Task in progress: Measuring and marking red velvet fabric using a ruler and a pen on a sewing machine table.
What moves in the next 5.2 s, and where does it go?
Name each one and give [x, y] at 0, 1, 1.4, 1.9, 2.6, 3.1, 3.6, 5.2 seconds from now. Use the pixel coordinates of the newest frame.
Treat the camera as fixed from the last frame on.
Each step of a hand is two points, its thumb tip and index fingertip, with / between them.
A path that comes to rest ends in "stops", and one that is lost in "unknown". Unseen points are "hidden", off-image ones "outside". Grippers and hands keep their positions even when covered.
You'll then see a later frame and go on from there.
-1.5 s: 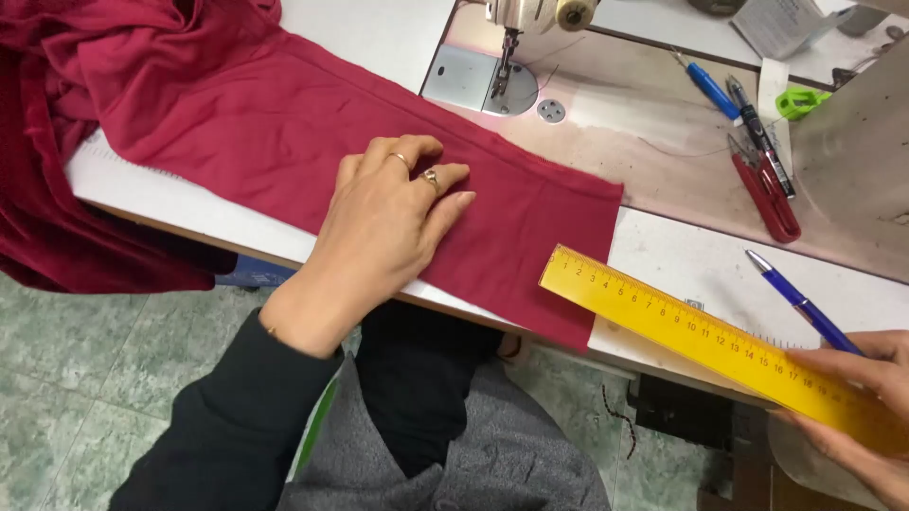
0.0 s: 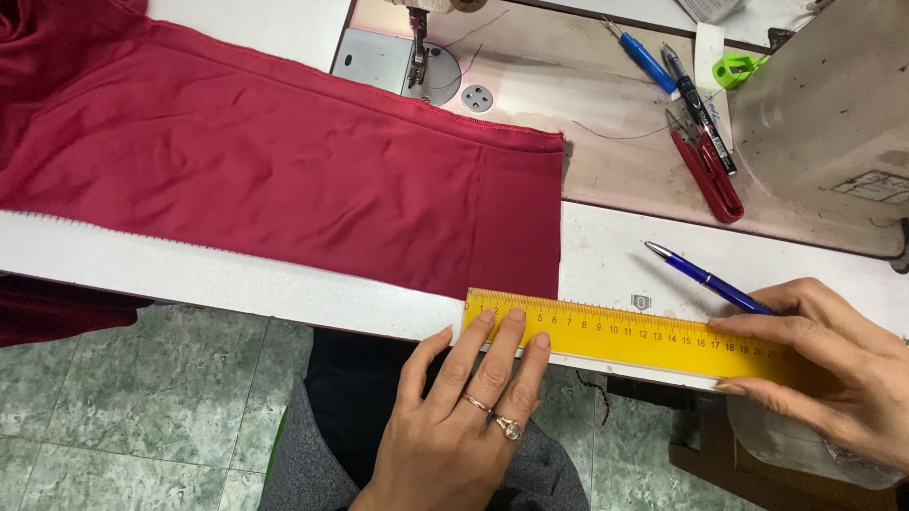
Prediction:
yellow ruler: [668, 345] [662, 345] [643, 345] [611, 346] [609, 345] [639, 351] [675, 348] outside
dark blue pen with grey end: [714, 284] [735, 265] [671, 213] [500, 201] [500, 190] [651, 211] [777, 289] [685, 107]
left hand: [526, 390]/[545, 339] [519, 392]/[544, 337] [513, 392]/[538, 341] [517, 401]/[535, 343] [517, 393]/[535, 343] [511, 392]/[533, 350] [512, 378]/[530, 351] outside
right hand: [736, 395]/[715, 317] [753, 385]/[735, 304] [647, 231]/[603, 204] [475, 206]/[467, 222] [466, 205]/[466, 218] [640, 243]/[598, 238] [792, 380]/[773, 322] [665, 132]/[628, 85]

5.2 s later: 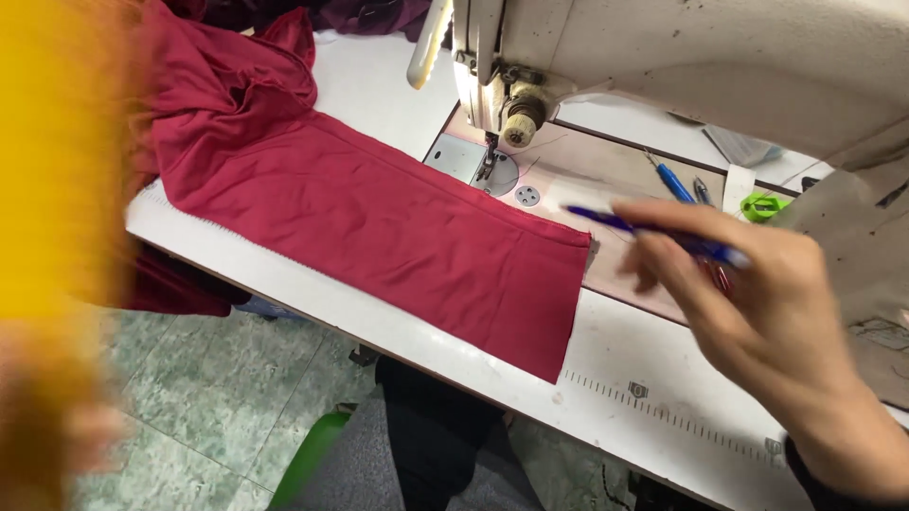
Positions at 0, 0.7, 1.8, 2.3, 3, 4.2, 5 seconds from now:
yellow ruler: [57, 213] [442, 329] [462, 332] stops
dark blue pen with grey end: [656, 234] [627, 196] [609, 209] [609, 205] [603, 204] [593, 196] [603, 199]
left hand: [144, 328]/[156, 301] [444, 326]/[447, 290] [462, 335]/[455, 281] [461, 338]/[455, 283] [460, 339]/[451, 285] stops
right hand: [639, 249]/[618, 212] [614, 182]/[611, 189] [579, 209]/[581, 207] [579, 206]/[580, 206] [572, 211]/[575, 208] [566, 202]/[563, 209] [571, 202]/[570, 206]

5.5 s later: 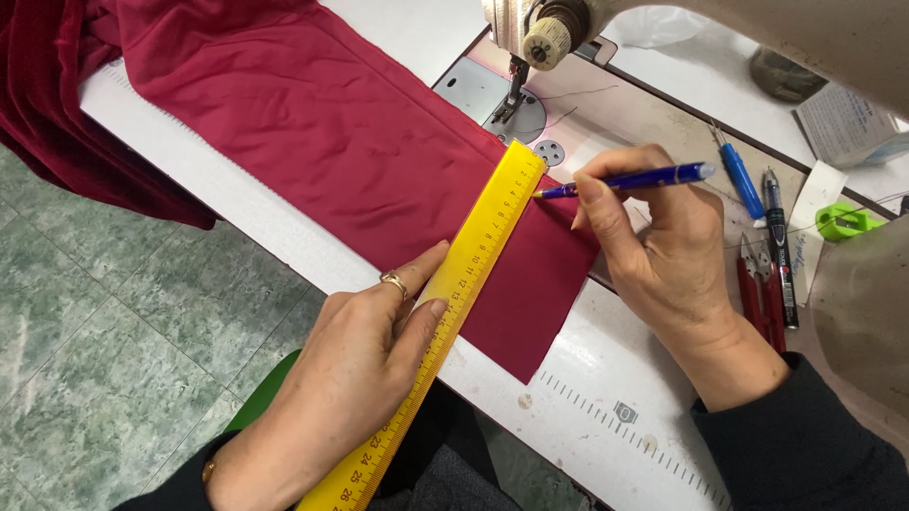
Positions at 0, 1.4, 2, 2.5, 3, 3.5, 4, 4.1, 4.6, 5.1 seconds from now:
yellow ruler: [445, 295] [409, 307] [422, 336] [421, 333] [420, 333] [419, 334] [390, 356] [390, 361] stops
dark blue pen with grey end: [625, 182] [660, 155] [656, 169] [645, 176] [611, 194] [642, 171] [644, 179] [642, 178] [621, 198] [590, 227]
left hand: [438, 307]/[440, 252] [400, 322]/[411, 259] [410, 350]/[426, 284] [410, 347]/[426, 280] [410, 346]/[422, 280] [407, 349]/[423, 282] [374, 376]/[395, 308] [377, 381]/[397, 312] [380, 383]/[403, 317] [380, 382]/[403, 319]
right hand: [585, 182]/[583, 179] [606, 156]/[613, 151] [605, 170]/[611, 174] [593, 180]/[597, 185] [563, 203]/[565, 204] [588, 173]/[594, 177] [592, 175]/[596, 186] [592, 176]/[594, 187] [572, 198]/[572, 211] [544, 237]/[537, 239]

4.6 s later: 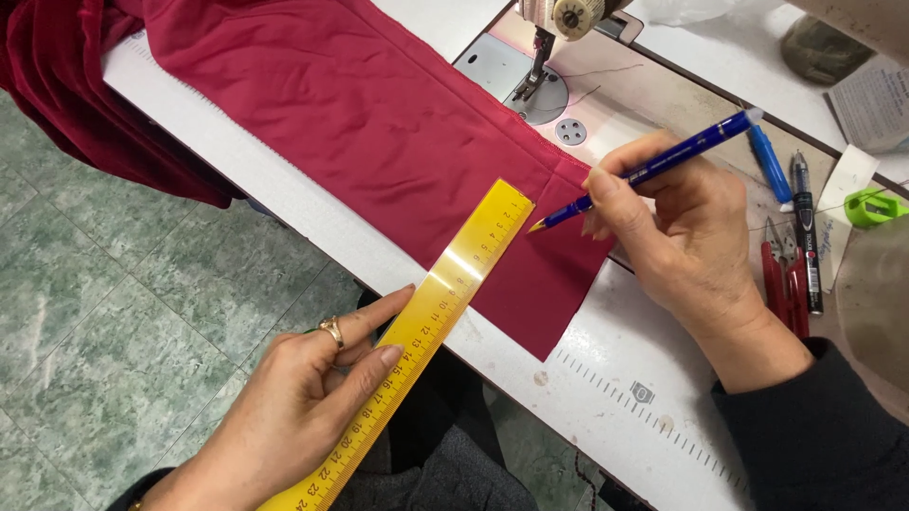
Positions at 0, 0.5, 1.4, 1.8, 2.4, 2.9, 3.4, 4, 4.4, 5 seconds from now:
yellow ruler: [409, 335] [409, 337] [377, 344] [390, 362] [388, 361] [388, 361] [389, 361] [347, 338] [395, 320] [428, 313]
dark blue pen with grey end: [645, 173] [612, 201] [661, 160] [653, 168] [634, 191] [588, 230] [593, 227] [676, 161] [689, 141] [700, 134]
left hand: [395, 355]/[419, 292] [395, 354]/[418, 294] [356, 363]/[379, 300] [364, 385]/[393, 318] [361, 379]/[393, 313] [366, 379]/[394, 313] [365, 382]/[393, 313] [324, 368]/[343, 293] [364, 357]/[385, 284] [412, 327]/[430, 275]
right hand: [594, 173]/[593, 187] [565, 210]/[557, 214] [604, 156]/[604, 167] [599, 165]/[599, 171] [582, 194]/[572, 203] [536, 241]/[528, 240] [537, 239]/[528, 238] [618, 146]/[610, 160] [631, 130]/[639, 123] [647, 123]/[652, 124]

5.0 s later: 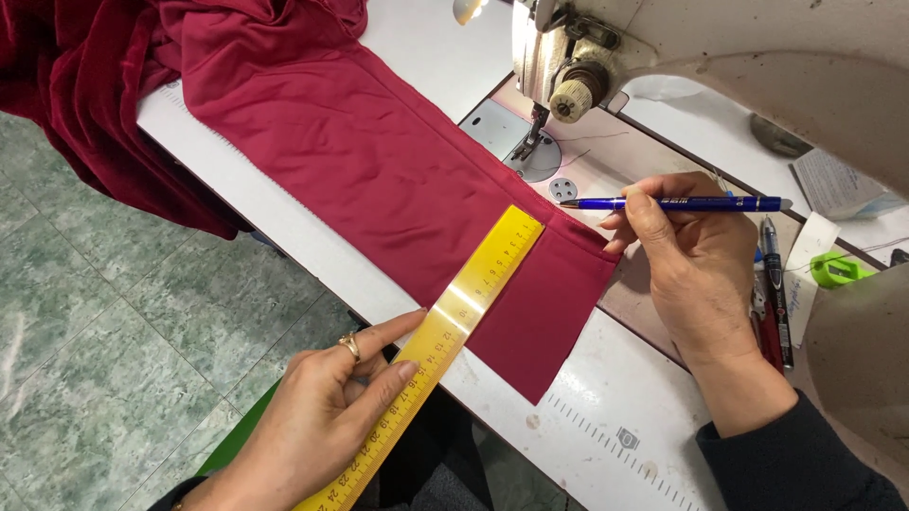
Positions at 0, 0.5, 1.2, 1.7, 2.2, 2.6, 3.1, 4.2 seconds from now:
yellow ruler: [428, 353] [422, 360] [420, 362] [419, 360] [410, 373] [411, 375] [411, 376] [428, 353]
dark blue pen with grey end: [675, 203] [599, 235] [590, 238] [605, 235] [663, 206] [660, 203] [658, 205] [653, 208]
left hand: [412, 367]/[431, 317] [411, 363]/[430, 314] [428, 380]/[438, 313] [428, 379]/[439, 304] [417, 390]/[432, 311] stops
right hand: [629, 191]/[633, 192] [569, 236]/[545, 209] [559, 238]/[537, 217] [568, 235]/[551, 207] [623, 191]/[606, 183] [626, 188]/[609, 187] [626, 189]/[605, 190] [611, 202]/[598, 207]

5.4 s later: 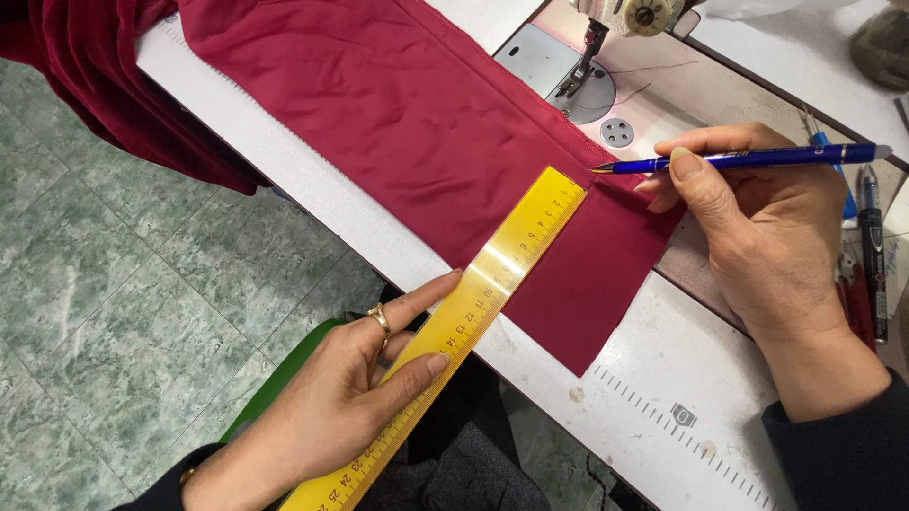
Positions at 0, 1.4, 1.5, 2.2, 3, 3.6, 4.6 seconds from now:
yellow ruler: [443, 338] [477, 309] [477, 309] [475, 313] hidden hidden [574, 196]
dark blue pen with grey end: [739, 160] [732, 167] [735, 166] [734, 174] [765, 162] [703, 231] [745, 325]
right hand: [673, 151]/[665, 150] [674, 163]/[661, 166] [675, 163]/[662, 166] [671, 171]/[661, 174] [706, 142]/[684, 131] [636, 214]/[605, 176] [661, 357]/[706, 295]

